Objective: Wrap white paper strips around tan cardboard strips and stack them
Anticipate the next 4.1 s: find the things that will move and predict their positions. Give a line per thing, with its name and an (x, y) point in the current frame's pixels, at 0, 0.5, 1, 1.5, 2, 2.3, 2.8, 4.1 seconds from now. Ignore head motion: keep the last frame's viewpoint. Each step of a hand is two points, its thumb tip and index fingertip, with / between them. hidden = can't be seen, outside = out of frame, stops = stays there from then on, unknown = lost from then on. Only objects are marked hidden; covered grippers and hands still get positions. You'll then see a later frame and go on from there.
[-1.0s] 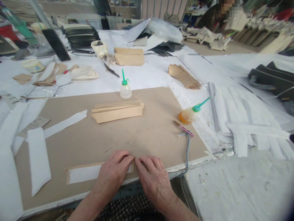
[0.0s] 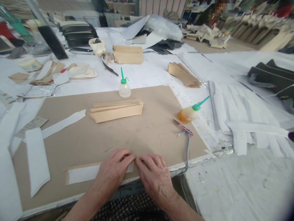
tan strip with white paper lining: (99, 171) (100, 172) (100, 171) (99, 172) (100, 170) (99, 183) (123, 195) outside
left hand: (128, 161)/(134, 157) (128, 165)/(135, 158) (127, 168)/(135, 157) (127, 162)/(131, 158) (132, 179)/(131, 160) (130, 184)/(132, 166) (127, 192)/(129, 184) outside
right hand: (140, 168)/(135, 160) (141, 167)/(135, 160) (141, 165)/(135, 154) (140, 166)/(132, 156) (138, 166)/(131, 158) (140, 164)/(132, 161) (145, 197)/(138, 186) outside

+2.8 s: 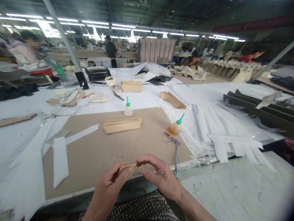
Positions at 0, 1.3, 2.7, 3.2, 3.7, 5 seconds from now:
tan strip with white paper lining: (127, 170) (126, 180) (119, 181) (125, 177) (122, 178) (127, 163)
left hand: (130, 168)/(131, 169) (129, 182)/(130, 181) (111, 177)/(113, 170) (110, 177)/(113, 176) (113, 175)/(115, 178) (108, 168)/(110, 161)
right hand: (141, 169)/(137, 163) (133, 175)/(133, 177) (119, 170)/(120, 178) (117, 174)/(118, 181) (118, 175)/(119, 180) (120, 169)/(112, 161)

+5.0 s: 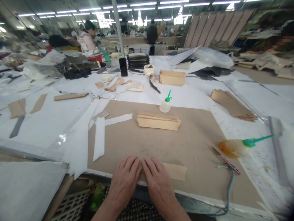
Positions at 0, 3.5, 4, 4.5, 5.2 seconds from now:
tan strip with white paper lining: (158, 170) (133, 191) outside hidden hidden
left hand: (138, 167)/(141, 160) (134, 182)/(137, 180) outside unknown

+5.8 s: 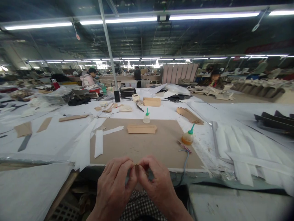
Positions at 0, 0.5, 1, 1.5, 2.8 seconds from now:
tan strip with white paper lining: (137, 177) (133, 182) (123, 201) (121, 216) (102, 191)
left hand: (131, 167)/(134, 166) (129, 173)/(132, 173) (110, 192)/(117, 193) (107, 208)/(116, 202) (105, 171)/(106, 177)
right hand: (140, 167)/(139, 172) (136, 172)/(134, 176) (124, 189)/(120, 195) (121, 188)/(123, 197) (108, 168)/(104, 174)

